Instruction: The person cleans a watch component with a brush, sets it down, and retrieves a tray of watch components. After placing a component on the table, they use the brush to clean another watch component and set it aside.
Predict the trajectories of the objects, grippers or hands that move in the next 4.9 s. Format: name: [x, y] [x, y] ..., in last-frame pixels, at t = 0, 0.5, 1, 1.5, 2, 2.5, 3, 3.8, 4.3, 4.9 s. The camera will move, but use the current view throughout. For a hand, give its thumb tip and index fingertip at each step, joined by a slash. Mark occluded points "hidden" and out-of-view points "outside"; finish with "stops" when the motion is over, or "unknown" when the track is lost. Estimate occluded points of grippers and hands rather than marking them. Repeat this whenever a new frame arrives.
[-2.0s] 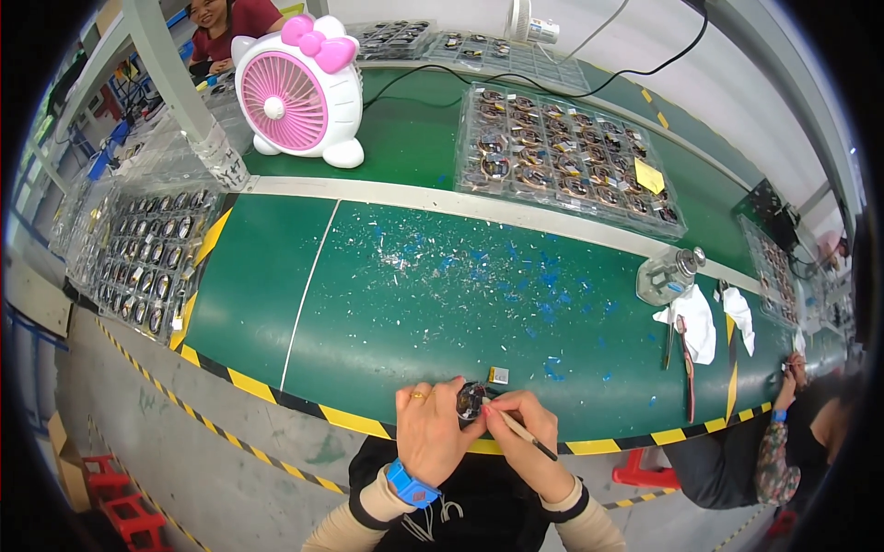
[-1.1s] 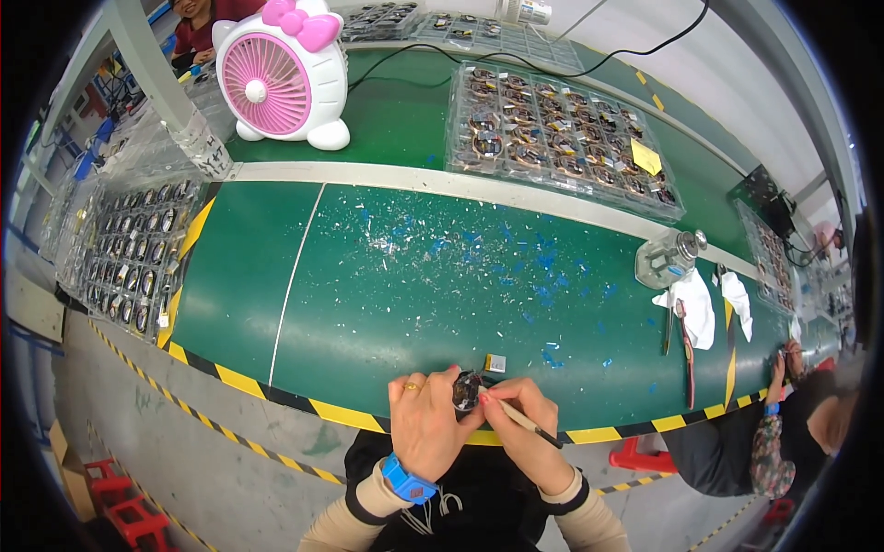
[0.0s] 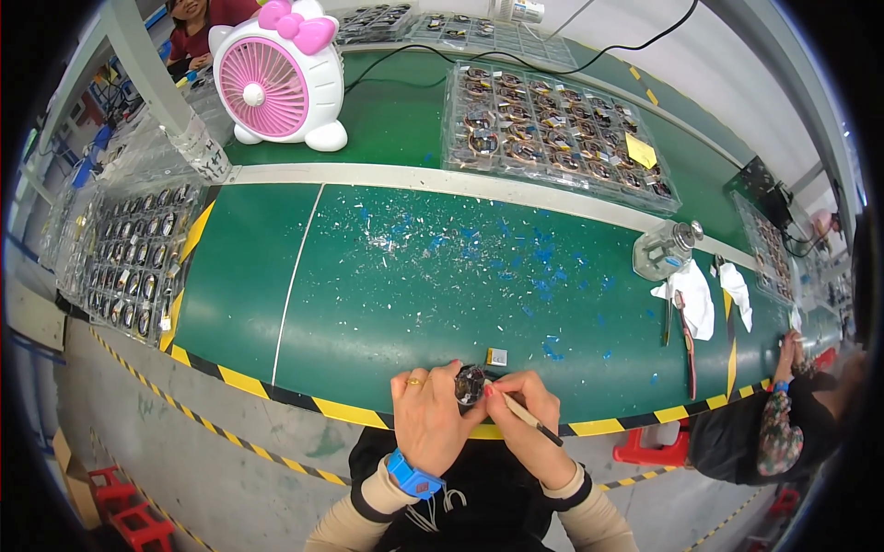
round watch component with attached battery: [470, 385] [468, 383] [471, 382] [478, 380] [479, 380] stops
thin wooden-handled brush: [526, 415] [530, 409] [528, 417] [534, 411] [534, 418] [545, 400] [541, 406] [535, 410] stops
left hand: [479, 394]/[457, 362] [472, 396]/[457, 359] [471, 400]/[464, 358] [474, 399]/[472, 356] [478, 399]/[471, 357] [484, 394]/[478, 352] stops

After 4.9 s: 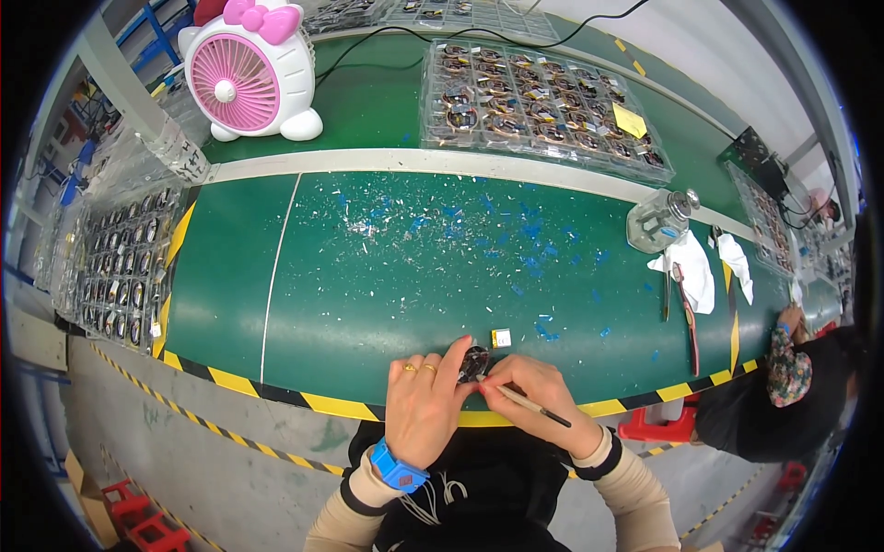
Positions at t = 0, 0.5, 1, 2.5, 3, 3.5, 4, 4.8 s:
left hand: [467, 383]/[464, 337] [472, 386]/[466, 336] [471, 384]/[463, 337] [478, 385]/[466, 341] [478, 385]/[464, 341] [477, 383]/[466, 338] [477, 385]/[472, 337] [476, 385]/[482, 336]

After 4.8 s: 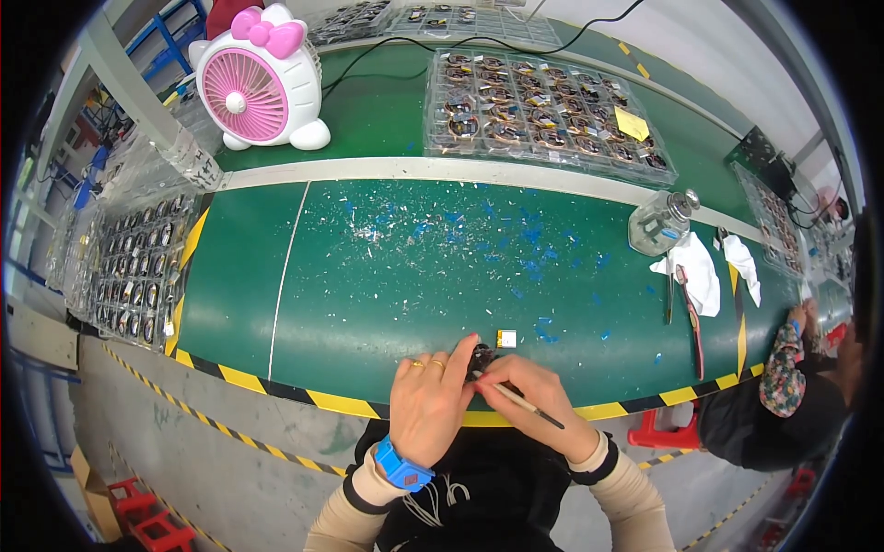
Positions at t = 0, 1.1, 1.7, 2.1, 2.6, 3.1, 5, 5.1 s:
thin wooden-handled brush: [524, 403] [533, 393] [536, 392] [537, 400] [538, 400] [557, 389] [545, 390] [545, 392]
left hand: [470, 382]/[473, 334] [470, 383]/[470, 336] [474, 384]/[464, 336] [474, 386]/[469, 338] [477, 386]/[465, 340] [491, 385]/[470, 343] stops
right hand: [492, 381]/[494, 371] [492, 382]/[497, 376] [497, 378]/[503, 372] [497, 384]/[505, 379] [499, 386]/[506, 381] [512, 374]/[520, 373] [505, 380]/[511, 381] [506, 380]/[512, 381]

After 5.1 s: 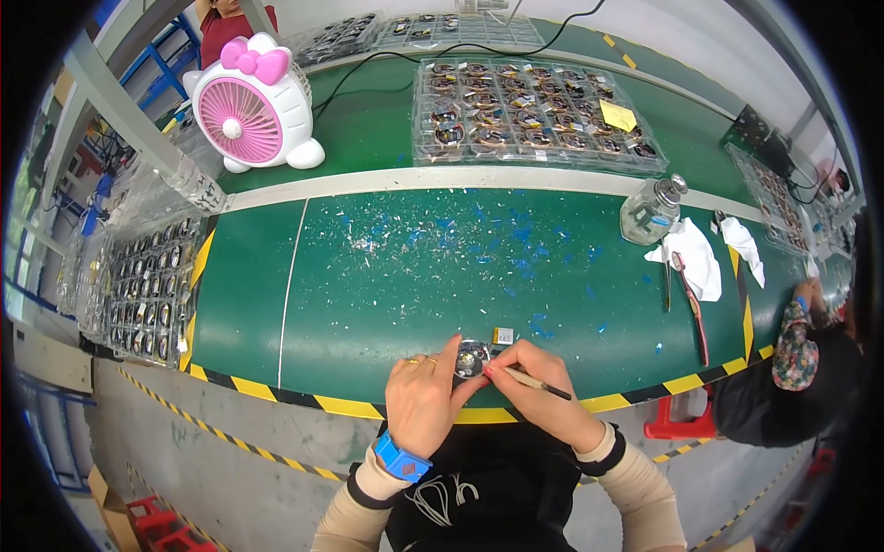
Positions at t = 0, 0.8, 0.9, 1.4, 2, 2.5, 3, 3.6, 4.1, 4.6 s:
round watch component with attached battery: [471, 359] [470, 366] [470, 364] [467, 367] [463, 364] [465, 363] [445, 373] [555, 324] [618, 322] [631, 302]
thin wooden-handled brush: [530, 381] [527, 389] [527, 388] [529, 386] [522, 391] [524, 389] [540, 393] [590, 352] [632, 337] [642, 316]
left hand: [479, 378]/[456, 339] [478, 385]/[457, 346] [477, 384]/[456, 345] [473, 386]/[453, 346] [468, 384]/[451, 344] [470, 381]/[449, 343] [453, 388]/[437, 348] [434, 433]/[438, 399] [389, 361]/[393, 346] [389, 359]/[393, 352]
right hand: [491, 371]/[498, 372] [491, 380]/[498, 376] [491, 378]/[497, 375] [488, 380]/[494, 374] [480, 382]/[487, 379] [483, 379]/[489, 376] [492, 382]/[497, 366] [549, 335]/[550, 310] [632, 313]/[636, 297] [643, 298]/[643, 283]

